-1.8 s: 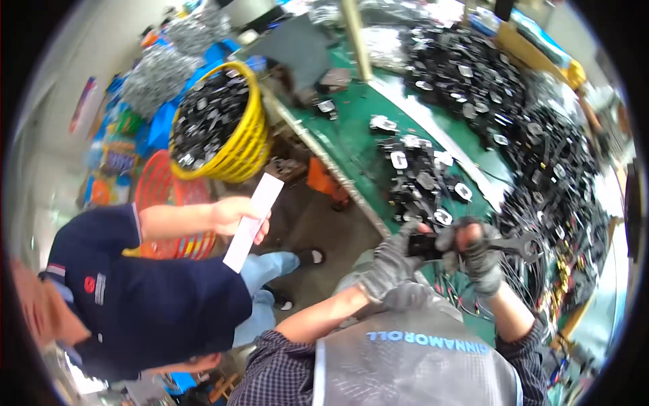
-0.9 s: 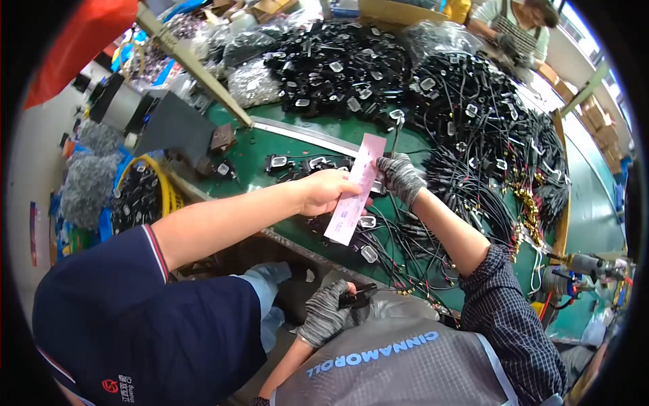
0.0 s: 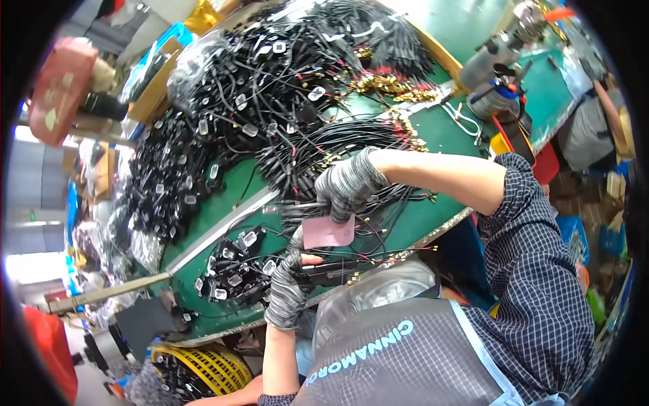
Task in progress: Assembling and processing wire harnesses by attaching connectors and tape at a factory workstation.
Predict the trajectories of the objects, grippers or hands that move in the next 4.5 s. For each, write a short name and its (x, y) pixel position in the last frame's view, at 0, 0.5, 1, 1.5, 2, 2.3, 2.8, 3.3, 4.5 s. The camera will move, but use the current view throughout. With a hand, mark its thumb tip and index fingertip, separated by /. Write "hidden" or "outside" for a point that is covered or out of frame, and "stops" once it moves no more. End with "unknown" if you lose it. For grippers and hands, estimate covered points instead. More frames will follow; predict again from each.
pink paper slip: (329, 232) (362, 229) (432, 202) (453, 192) (461, 181) stops
metal open-end wrench: (309, 209) (398, 206) (459, 173) (489, 165) (496, 190) (433, 211) (410, 226) (390, 198) (409, 234)
black switch housing with wires: (324, 273) (351, 251) (387, 221) (389, 237) (381, 243) (375, 242) (359, 243) (350, 250) (369, 237)
left hand: (318, 279)/(318, 256) (346, 258)/(344, 237) (384, 234)/(382, 211) (386, 251)/(384, 227) (377, 258)/(371, 231) (382, 255)/(375, 229) (373, 251)/(358, 221) (362, 263)/(351, 236) (370, 258)/(368, 229)
right hand: (343, 222)/(347, 216) (410, 229)/(412, 225) (463, 192)/(465, 192) (477, 165)/(486, 175) (480, 181)/(476, 196) (414, 210)/(406, 226) (377, 237)/(373, 231) (366, 199)/(369, 224) (388, 225)/(390, 231)

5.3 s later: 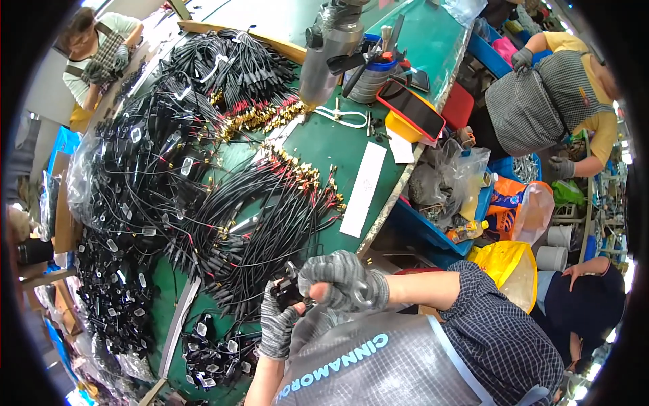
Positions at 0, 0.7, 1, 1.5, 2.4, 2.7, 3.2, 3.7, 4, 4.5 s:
metal open-end wrench: (333, 284) (327, 280) (339, 275) (325, 260) (373, 261) (373, 257) (359, 252) (345, 237) (384, 226) (374, 224)
black switch housing with wires: (288, 293) (288, 301) (287, 293) (310, 309) hidden hidden hidden hidden hidden hidden
bunch of black cables with brass terminals: (266, 221) (266, 221) (266, 221) (266, 221) (266, 221) (266, 221) (252, 214) (251, 217) (253, 226) (253, 226)
left hand: (302, 306)/(285, 277) (301, 312)/(283, 286) (303, 304)/(285, 274) (313, 309)/(312, 304) (120, 216)/(121, 206) (279, 256)/(277, 240) (290, 234)/(299, 216) (292, 248)/(299, 227) (300, 288)/(305, 275) (310, 310)/(313, 299)
right hand: (307, 295)/(315, 289) (305, 267)/(306, 280) (319, 277)/(317, 286) (297, 262)/(327, 280) (362, 251)/(363, 241) (366, 247)/(364, 233) (355, 249)/(355, 228) (335, 243)/(333, 220) (377, 223)/(375, 207) (372, 219)/(361, 199)

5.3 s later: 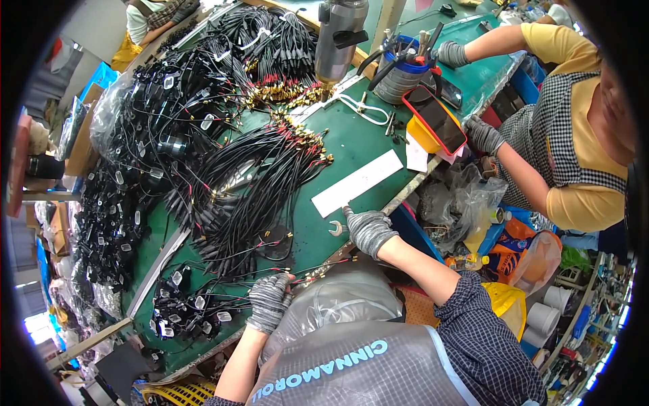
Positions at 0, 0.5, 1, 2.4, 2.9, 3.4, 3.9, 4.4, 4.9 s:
metal open-end wrench: (356, 229) (353, 228) (370, 215) (368, 220) (371, 217) (370, 215) (368, 209) (377, 163) (373, 144)
right hand: (357, 223)/(350, 205) (353, 224)/(348, 205) (370, 210)/(366, 193) (368, 215)/(364, 196) (372, 216)/(369, 192) (371, 208)/(373, 190) (369, 202)/(370, 187) (375, 154)/(376, 148) (371, 157)/(375, 159)

